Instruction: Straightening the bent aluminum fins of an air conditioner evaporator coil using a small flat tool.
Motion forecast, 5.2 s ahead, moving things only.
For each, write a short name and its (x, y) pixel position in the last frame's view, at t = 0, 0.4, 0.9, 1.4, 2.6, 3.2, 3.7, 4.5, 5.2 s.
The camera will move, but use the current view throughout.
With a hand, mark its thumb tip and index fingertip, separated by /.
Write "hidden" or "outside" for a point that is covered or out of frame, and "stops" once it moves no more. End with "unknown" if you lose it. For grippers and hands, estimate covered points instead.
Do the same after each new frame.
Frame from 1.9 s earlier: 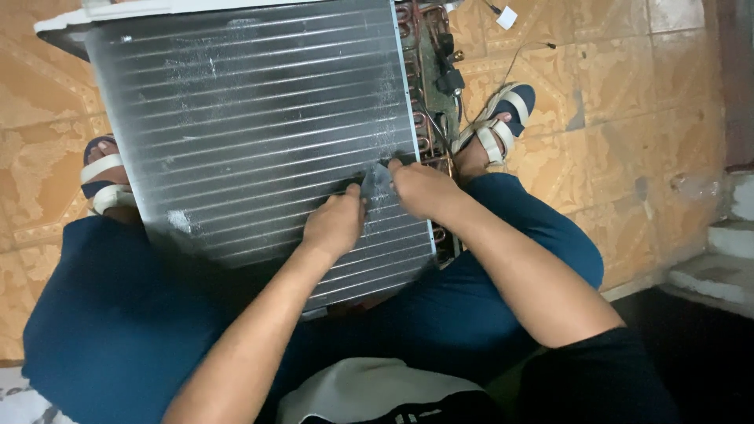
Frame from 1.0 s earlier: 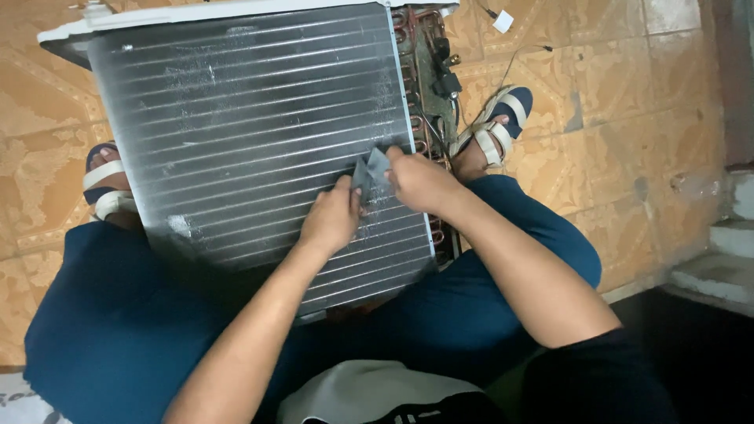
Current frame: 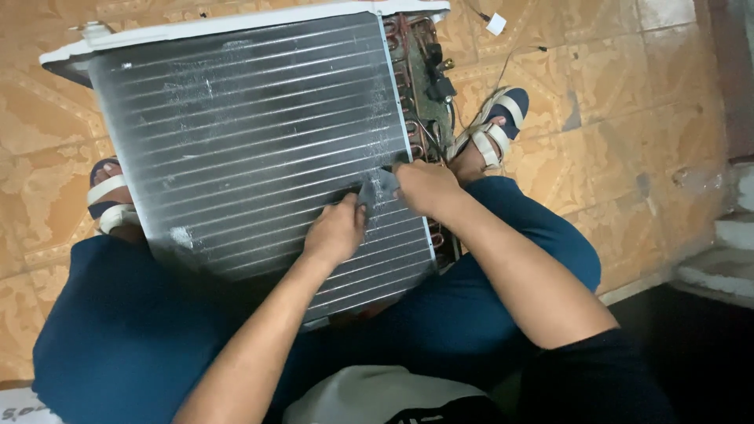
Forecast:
flat gray metal blade: (366, 193) (361, 185) (359, 185) (365, 185) (367, 190) (473, 260) (591, 338) (363, 211) (356, 205)
right hand: (397, 191)/(408, 188) (397, 178)/(400, 176) (399, 179)/(402, 185) (398, 181)/(399, 186) (405, 181)/(401, 186) (399, 185)/(402, 190) (398, 194)/(402, 200) (408, 203)/(396, 184) (392, 197)/(399, 188)

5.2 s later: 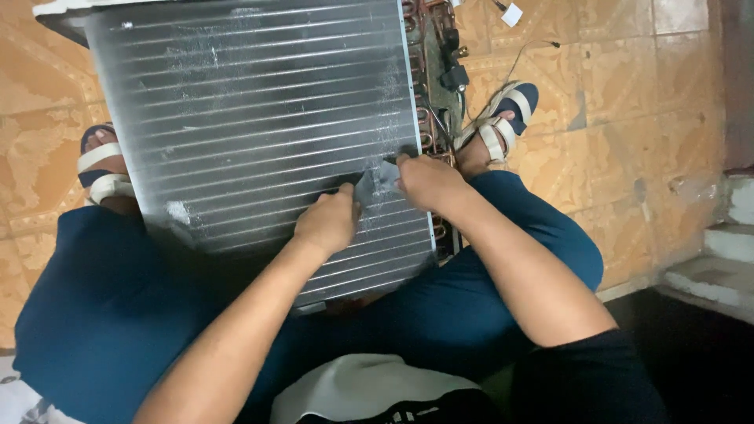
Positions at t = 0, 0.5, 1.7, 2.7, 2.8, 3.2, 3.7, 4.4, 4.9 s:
flat gray metal blade: (389, 171) (386, 175) (401, 172) (393, 169) (393, 169) (389, 177) (385, 181) (388, 186) (383, 179)
left hand: (347, 210)/(345, 195) (341, 220)/(350, 204) (337, 223)/(348, 209) (348, 214)/(349, 200) (350, 215)/(349, 202) (348, 213)/(347, 203) (352, 215)/(349, 208) (354, 220)/(354, 209) (360, 222)/(358, 204)
right hand: (401, 181)/(408, 173) (398, 187)/(405, 179) (423, 181)/(425, 177) (420, 180)/(413, 168) (421, 183)/(414, 175) (416, 190)/(411, 187) (411, 192)/(410, 190) (415, 197)/(409, 190) (390, 198)/(393, 173)

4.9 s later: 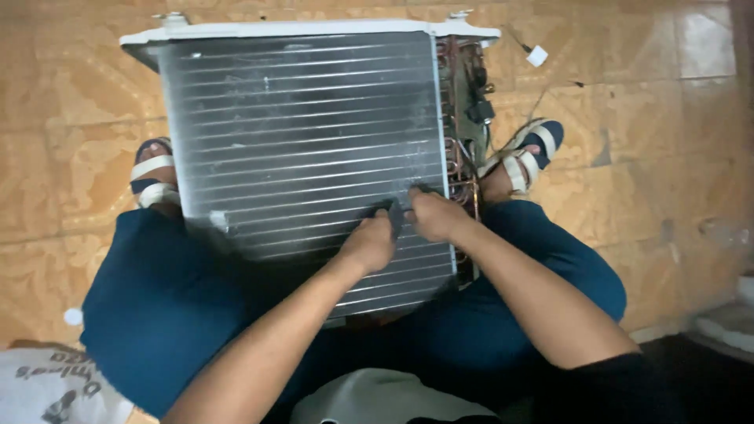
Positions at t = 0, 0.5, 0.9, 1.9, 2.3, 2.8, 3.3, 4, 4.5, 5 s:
flat gray metal blade: (395, 216) (395, 213) (395, 212) (375, 182) (379, 200) (380, 208) (390, 209) stops
flat gray metal blade: (406, 200) (406, 199) (405, 198) (420, 180) (416, 194) (415, 202) stops
left hand: (383, 239)/(382, 222) (386, 237)/(378, 219) (385, 230)/(379, 227) (354, 209)/(358, 197) (363, 223)/(362, 211) (365, 223)/(363, 217) (376, 226)/(374, 217) (376, 229)/(373, 216) stops
right hand: (412, 218)/(415, 195) (412, 215)/(414, 202) (424, 219)/(418, 199) (425, 193)/(435, 187) (423, 209)/(434, 207) (424, 211)/(429, 209) (423, 211)/(427, 210) (419, 214)/(430, 216) (418, 215)/(428, 216) (419, 218)/(413, 196)

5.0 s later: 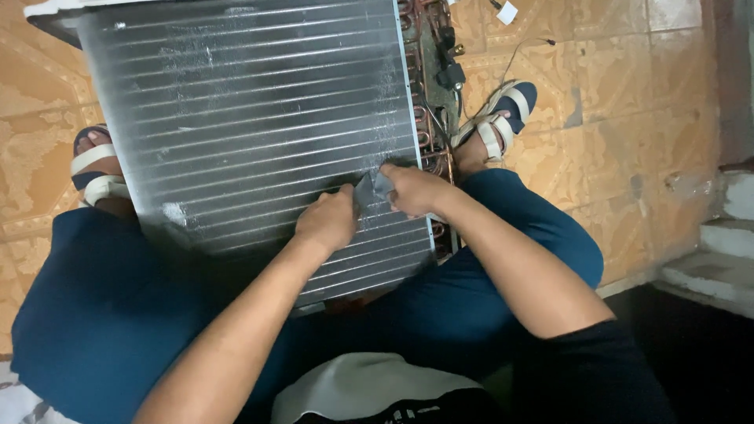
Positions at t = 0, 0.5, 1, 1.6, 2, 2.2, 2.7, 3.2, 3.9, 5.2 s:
flat gray metal blade: (363, 191) (365, 193) (361, 192) (354, 172) (361, 172) (360, 173) (350, 169) (358, 169) (361, 176) (365, 171)
flat gray metal blade: (382, 184) (382, 183) (380, 186) (399, 161) (395, 158) (396, 157) (393, 157) (386, 158) stops
left hand: (343, 216)/(344, 199) (358, 218)/(361, 207) (357, 210)/(357, 197) (344, 197)/(342, 181) (350, 196)/(350, 181) (351, 195)/(348, 181) (340, 194)/(337, 178) (347, 194)/(346, 181) (351, 202)/(348, 181) (358, 195)/(360, 190)
right hand: (392, 198)/(385, 175) (394, 196)/(385, 171) (386, 197)/(380, 171) (420, 174)/(415, 168) (408, 165)/(401, 150) (412, 163)/(402, 147) (407, 163)/(413, 163) (400, 168)/(401, 160) stops

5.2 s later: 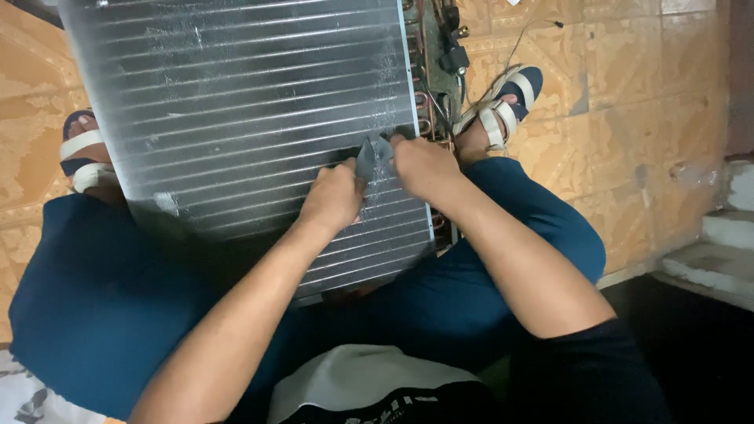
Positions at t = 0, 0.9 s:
flat gray metal blade: (365, 160) (346, 145)
left hand: (358, 184)/(360, 179) (325, 176)/(330, 151)

